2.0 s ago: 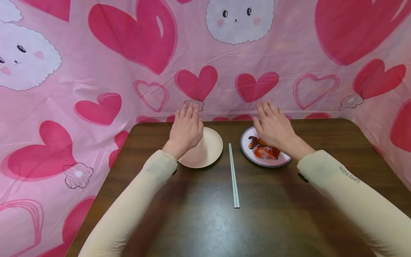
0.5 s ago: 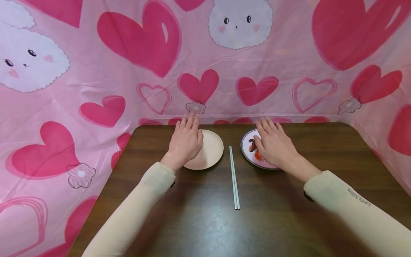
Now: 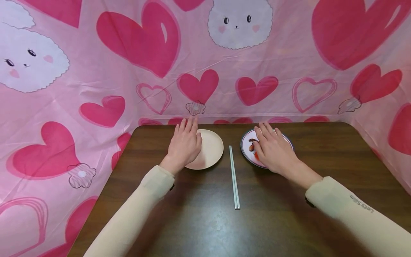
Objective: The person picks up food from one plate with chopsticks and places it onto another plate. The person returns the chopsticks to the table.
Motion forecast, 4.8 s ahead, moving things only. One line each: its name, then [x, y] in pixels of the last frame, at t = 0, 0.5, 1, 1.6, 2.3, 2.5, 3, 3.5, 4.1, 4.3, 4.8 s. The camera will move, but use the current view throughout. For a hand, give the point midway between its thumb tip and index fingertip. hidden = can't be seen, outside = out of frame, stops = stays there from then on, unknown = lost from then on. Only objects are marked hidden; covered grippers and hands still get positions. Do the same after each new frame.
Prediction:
left hand: [198, 126] [196, 129] [192, 130] [179, 135] [175, 140] [174, 142] [176, 145] stops
right hand: [256, 136] [254, 142] [252, 150] [245, 161] [236, 174] [236, 177] [236, 181] [235, 184] [235, 185] [235, 186] [234, 189]

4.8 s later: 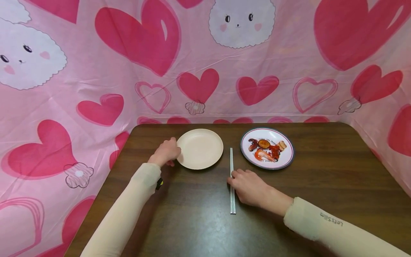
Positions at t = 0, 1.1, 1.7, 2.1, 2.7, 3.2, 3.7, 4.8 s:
pair of pale green chopsticks: [232, 181] [229, 184] [227, 185] stops
right hand: [234, 189] [231, 193] [228, 193] [227, 193] [225, 193] [224, 193] [218, 198] [214, 199]

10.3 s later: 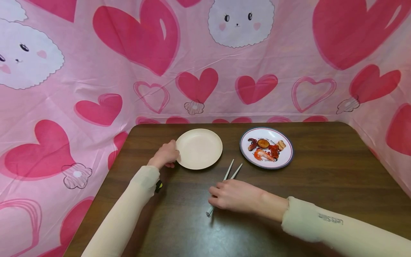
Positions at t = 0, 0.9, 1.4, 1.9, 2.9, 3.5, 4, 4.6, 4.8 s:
pair of pale green chopsticks: [224, 186] [234, 166] [244, 159] [247, 161] [245, 162] [249, 168] [250, 162] stops
right hand: [217, 201] [235, 166] [246, 159] [243, 157] [234, 163] [235, 171] [238, 162] [242, 158] [243, 158]

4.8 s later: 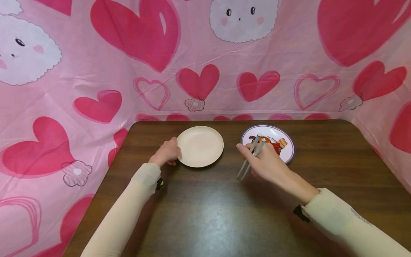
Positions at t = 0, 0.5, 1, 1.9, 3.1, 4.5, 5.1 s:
pair of pale green chopsticks: [251, 158] [254, 162] [252, 172] [259, 162] [267, 162] [277, 157] [291, 150]
right hand: [245, 156] [242, 166] [240, 175] [248, 161] [252, 159] [263, 154] [280, 142]

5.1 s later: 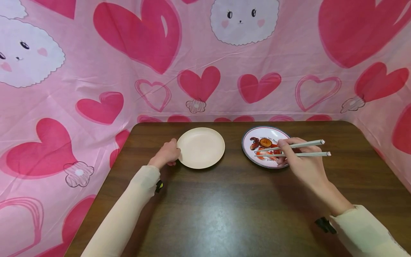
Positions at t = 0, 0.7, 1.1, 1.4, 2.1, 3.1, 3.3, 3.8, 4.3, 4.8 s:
pair of pale green chopsticks: [292, 151] [302, 148] [300, 149] [302, 149] [304, 148] [305, 148] [306, 150] [307, 150] stops
right hand: [281, 143] [295, 140] [294, 141] [297, 140] [298, 139] [300, 140] [301, 140] [303, 141] [304, 141] [306, 140]

